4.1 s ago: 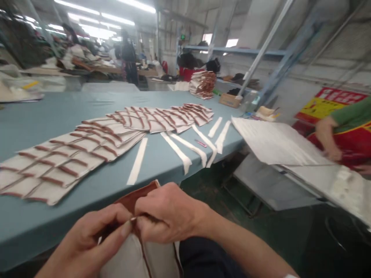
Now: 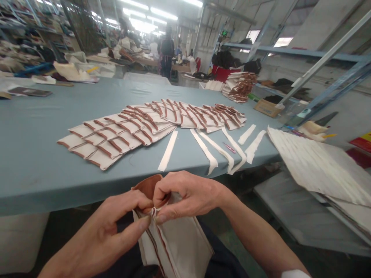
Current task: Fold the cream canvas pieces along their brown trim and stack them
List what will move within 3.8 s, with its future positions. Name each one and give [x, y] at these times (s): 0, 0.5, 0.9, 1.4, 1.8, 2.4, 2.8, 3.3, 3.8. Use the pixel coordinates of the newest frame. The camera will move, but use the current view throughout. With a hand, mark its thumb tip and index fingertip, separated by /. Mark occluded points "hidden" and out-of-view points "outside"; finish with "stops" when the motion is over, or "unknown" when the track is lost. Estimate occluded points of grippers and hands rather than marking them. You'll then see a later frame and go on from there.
cream canvas piece with brown trim: [168, 236] [166, 234] [168, 232] [172, 237] [162, 245] [152, 246] [151, 245] [170, 181] [174, 225]
left hand: [148, 213]/[149, 221] [153, 206]/[152, 227] [161, 203]/[155, 224] [160, 218]/[155, 238] [149, 219]/[145, 235] [145, 220]/[142, 238] [148, 217]/[145, 235] unknown
right hand: [147, 237]/[162, 213] [147, 239]/[163, 207] [159, 225]/[171, 204] [158, 222]/[172, 214] [155, 229]/[162, 221] [147, 217]/[149, 219] [155, 209]/[157, 215] [179, 213]/[182, 210] [176, 214]/[176, 210]

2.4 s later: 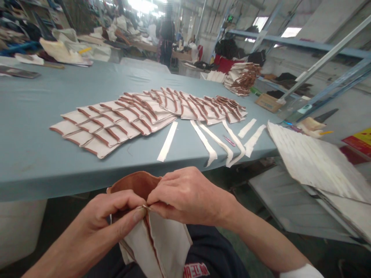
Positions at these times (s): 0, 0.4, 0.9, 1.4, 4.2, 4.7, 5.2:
cream canvas piece with brown trim: [154, 232] [152, 231] [171, 170] [175, 212] [159, 238] [167, 218] [162, 211]
right hand: [149, 204]/[150, 207] [156, 197]/[158, 203] [179, 202]/[183, 199] [177, 202]/[177, 199] [147, 228]/[156, 213] [165, 200]/[168, 197] [170, 176]/[172, 175]

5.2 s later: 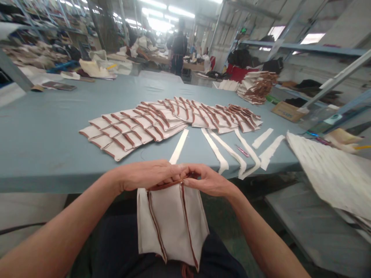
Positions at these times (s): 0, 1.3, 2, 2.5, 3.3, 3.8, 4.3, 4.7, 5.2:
cream canvas piece with brown trim: [171, 219] [186, 206] [173, 212] [196, 217] [183, 224] [178, 219] [176, 213] [177, 216] [182, 220]
right hand: [179, 183]/[182, 183] [178, 180]/[187, 177] [194, 181]/[198, 174] [201, 191]/[196, 183] [179, 224]/[186, 199] [176, 196]/[176, 190] [169, 200]/[175, 190] [171, 196]/[177, 193] [175, 195]/[178, 195]

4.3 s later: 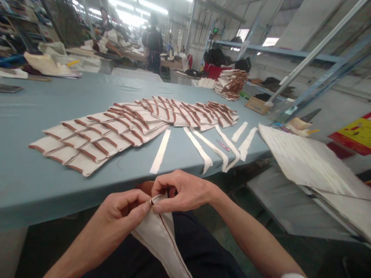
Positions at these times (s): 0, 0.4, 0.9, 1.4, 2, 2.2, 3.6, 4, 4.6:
cream canvas piece with brown trim: [158, 232] [160, 233] [166, 236] [158, 242] [154, 248] [150, 246] hidden [138, 204] [152, 214]
left hand: [155, 204]/[151, 219] [151, 208]/[149, 226] [153, 206]/[153, 221] [154, 213]/[146, 228] [153, 218]/[144, 237] [152, 215]/[136, 234] unknown
right hand: [148, 218]/[156, 203] [151, 212]/[159, 206] [157, 208]/[161, 207] [154, 219]/[166, 214] [149, 224]/[159, 220] [145, 219]/[156, 211] unknown

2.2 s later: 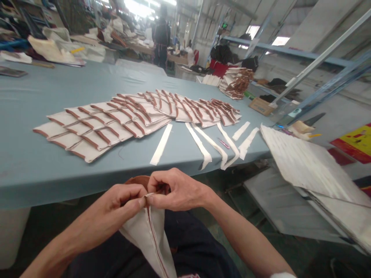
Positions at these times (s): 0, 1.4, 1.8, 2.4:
cream canvas piece with brown trim: [148, 228] hidden [137, 191] [150, 202]

